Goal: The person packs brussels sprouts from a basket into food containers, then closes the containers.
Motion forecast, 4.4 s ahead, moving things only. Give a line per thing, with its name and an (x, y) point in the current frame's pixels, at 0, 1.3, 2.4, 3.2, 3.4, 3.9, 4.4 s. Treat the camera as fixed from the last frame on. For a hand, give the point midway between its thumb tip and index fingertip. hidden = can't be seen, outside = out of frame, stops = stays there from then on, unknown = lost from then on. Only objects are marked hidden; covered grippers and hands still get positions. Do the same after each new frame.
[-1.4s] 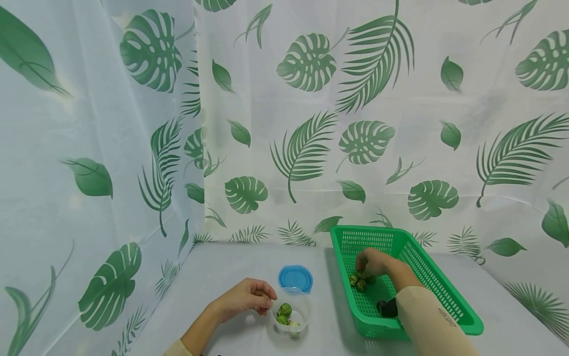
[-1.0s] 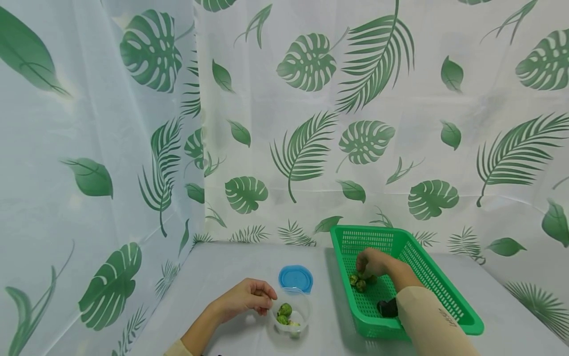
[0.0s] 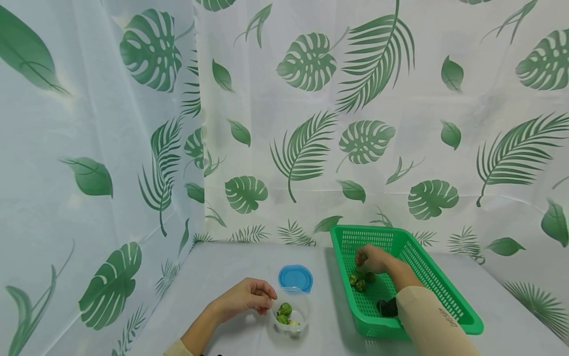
green brussels sprout: (359, 267) (356, 246) (341, 228) (320, 225) (316, 227) (311, 232) (305, 238)
right hand: (367, 267) (362, 243) (348, 227) (331, 224) (327, 226) (321, 231) (315, 238)

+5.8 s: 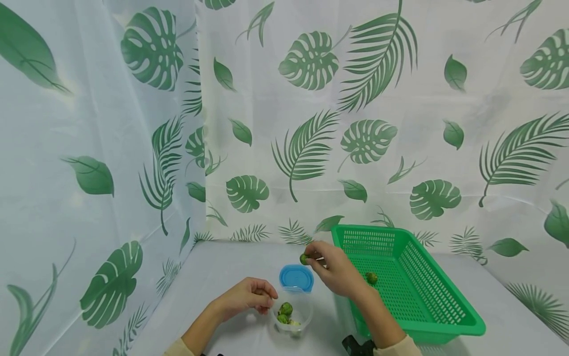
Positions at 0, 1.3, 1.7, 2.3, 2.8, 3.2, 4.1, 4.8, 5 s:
green brussels sprout: (304, 259) (299, 282) (297, 288) (296, 299) (295, 307) (294, 310) (294, 315) (296, 316) (300, 316)
right hand: (314, 259) (307, 283) (305, 287) (304, 299) (303, 307) stops

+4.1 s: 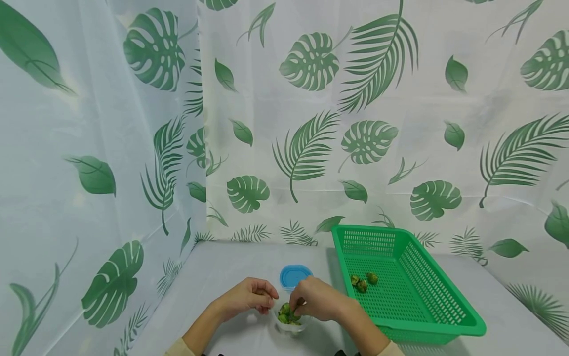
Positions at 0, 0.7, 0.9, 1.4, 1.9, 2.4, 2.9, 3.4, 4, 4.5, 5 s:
right hand: (301, 314) (301, 312) (302, 311) (300, 308) (298, 294) (301, 273) (305, 260) (309, 249) (319, 235) (330, 228) (339, 227)

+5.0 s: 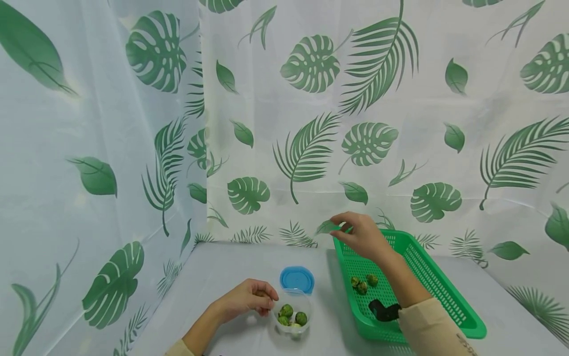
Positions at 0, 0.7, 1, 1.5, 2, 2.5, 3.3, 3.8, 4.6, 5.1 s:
right hand: (340, 228) (349, 230) (353, 232) (357, 237) (356, 244) (357, 252) (360, 264) (363, 270) (364, 276) (364, 279)

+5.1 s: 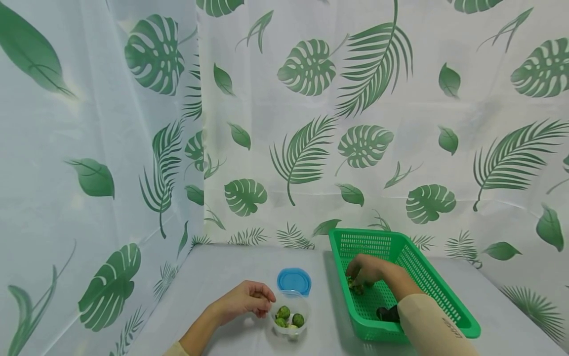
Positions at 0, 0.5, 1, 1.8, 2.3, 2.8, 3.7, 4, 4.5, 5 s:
green brussels sprout: (351, 283) (354, 284) (356, 285) (356, 286) (355, 280) (354, 271) (351, 253) (349, 248) (342, 239) (327, 234)
right hand: (360, 280) (364, 283) (365, 286) (365, 286) (363, 278) (360, 270) (357, 250) (355, 245) (349, 238) (336, 234)

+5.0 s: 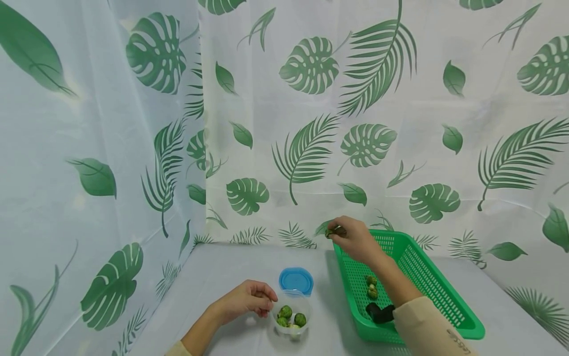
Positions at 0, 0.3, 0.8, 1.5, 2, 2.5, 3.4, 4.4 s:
green brussels sprout: (329, 233) (324, 233) (317, 235) (306, 243) (300, 251) (297, 261) (295, 274) (293, 289)
right hand: (338, 233) (333, 233) (326, 234) (316, 243) (311, 250) (307, 261) (304, 275) (301, 290)

